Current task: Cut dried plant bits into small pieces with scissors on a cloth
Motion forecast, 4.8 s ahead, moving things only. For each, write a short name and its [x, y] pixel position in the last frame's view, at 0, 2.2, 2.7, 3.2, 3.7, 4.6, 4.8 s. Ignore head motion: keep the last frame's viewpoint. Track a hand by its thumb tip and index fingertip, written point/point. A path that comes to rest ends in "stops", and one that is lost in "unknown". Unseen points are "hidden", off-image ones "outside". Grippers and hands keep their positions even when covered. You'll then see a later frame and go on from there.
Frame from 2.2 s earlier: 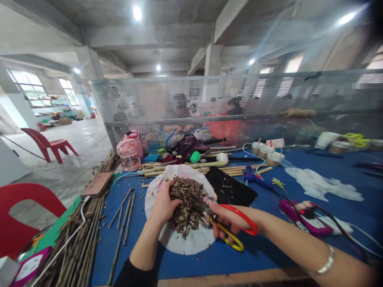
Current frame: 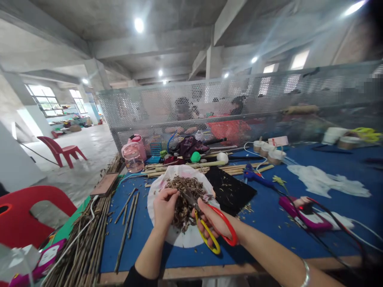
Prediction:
red and yellow handled scissors: [206, 220] [217, 222] [220, 230] [206, 216] [207, 210] [205, 214] [205, 215]
left hand: [177, 192]/[178, 192] [183, 217]/[171, 189] [173, 203]/[177, 194] [173, 205]/[180, 199] [176, 187]/[178, 181] [174, 196]/[180, 195] [173, 197]/[179, 195]
right hand: [196, 197]/[193, 217] [207, 200]/[203, 220] [202, 204]/[208, 234] [189, 197]/[196, 219] [198, 187]/[194, 210] [188, 196]/[192, 215] [187, 198]/[193, 216]

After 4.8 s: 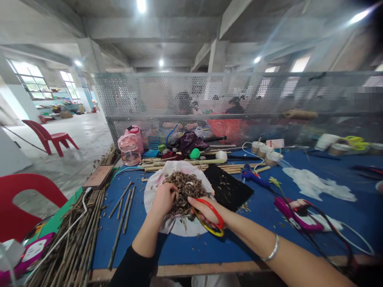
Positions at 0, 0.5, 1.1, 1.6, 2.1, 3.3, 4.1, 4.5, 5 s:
red and yellow handled scissors: [205, 213] [226, 225] [250, 229] [250, 232] [235, 199] [224, 188] [221, 189] [219, 192] [218, 193]
pile of dried plant bits: [186, 194] [191, 197] [197, 197] [197, 197] [197, 197] [184, 193] [185, 197] stops
small white scrap: hidden hidden [183, 177] [152, 198] [102, 232] stops
left hand: [172, 193]/[178, 191] [170, 199]/[174, 189] [187, 180]/[187, 180] [149, 193]/[150, 197] [157, 203]/[152, 198] [214, 207]/[214, 203] [179, 229]/[179, 234] [173, 228]/[172, 234] unknown
right hand: [188, 196]/[192, 214] [217, 199]/[210, 222] [260, 216]/[236, 222] [257, 215]/[235, 222] [221, 195]/[224, 195] [222, 191]/[218, 180] [222, 191]/[217, 182] [220, 193]/[215, 185] [220, 192]/[214, 186]

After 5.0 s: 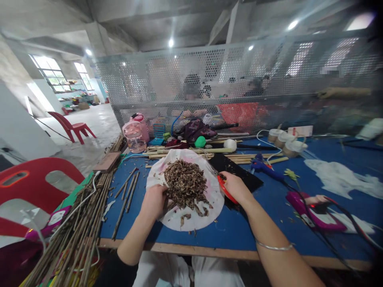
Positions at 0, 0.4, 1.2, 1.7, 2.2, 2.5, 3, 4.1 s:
red and yellow handled scissors: [221, 183] [222, 183] [225, 188] [210, 192] [203, 191] [208, 193] [217, 207] [205, 197]
right hand: [223, 181]/[218, 175] [220, 181]/[218, 176] [217, 178]/[217, 190] [197, 170]/[197, 195] [186, 178]/[197, 195] [191, 178]/[200, 195] [203, 183]/[203, 209] [186, 182]/[195, 199]

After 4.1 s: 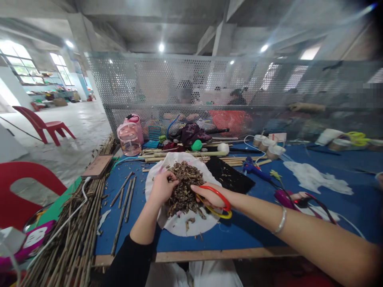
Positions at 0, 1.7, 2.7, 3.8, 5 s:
red and yellow handled scissors: [211, 199] hidden [224, 201] [211, 196] [237, 199]
left hand: [177, 182]/[176, 182] [185, 185]/[190, 182] [185, 181]/[179, 164] [173, 177]/[176, 175] [172, 167]/[174, 165]

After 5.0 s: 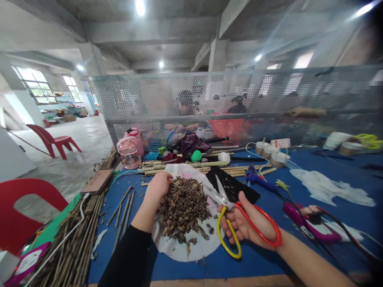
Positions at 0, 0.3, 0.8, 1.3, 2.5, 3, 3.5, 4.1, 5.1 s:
red and yellow handled scissors: [238, 215] [250, 237] [250, 238] [237, 212] [211, 204] [235, 209] [230, 187] [226, 190] [220, 193]
left hand: [170, 180]/[173, 178] [172, 185]/[175, 183] [195, 195]/[198, 183] [184, 189]/[178, 179] [178, 184]/[177, 177] [172, 178]/[175, 176] [196, 186]/[193, 182] [185, 169]/[184, 169] [158, 176]/[156, 178]
right hand: [237, 193]/[218, 212] [260, 219]/[232, 229] [262, 221]/[233, 229] [220, 203]/[232, 218] [197, 205]/[206, 212] [220, 214]/[218, 209] [230, 175]/[219, 180] [224, 179]/[214, 184] [218, 188]/[218, 181]

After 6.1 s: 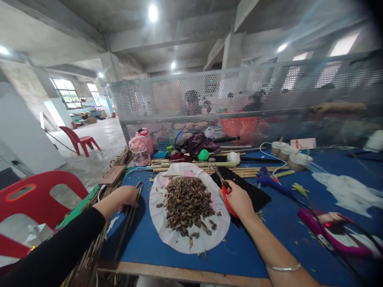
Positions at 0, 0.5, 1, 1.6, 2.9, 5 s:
red and yellow handled scissors: [226, 192] [225, 193] [221, 197] [220, 197] [221, 197] [231, 228]
pile of dried plant bits: [188, 204] [188, 204] [184, 197] [186, 202] stops
short thin brown stick: [133, 194] [129, 196] [126, 197] stops
left hand: [138, 205]/[134, 202] [140, 198]/[140, 196] [209, 208]/[212, 201] [190, 190]/[196, 187] [196, 191]/[199, 193] [183, 184]/[177, 180]
right hand: [223, 188]/[224, 183] [223, 188]/[223, 183] [220, 195]/[221, 192] [221, 197]/[221, 192] [221, 197]/[221, 193] [213, 199]/[213, 228]

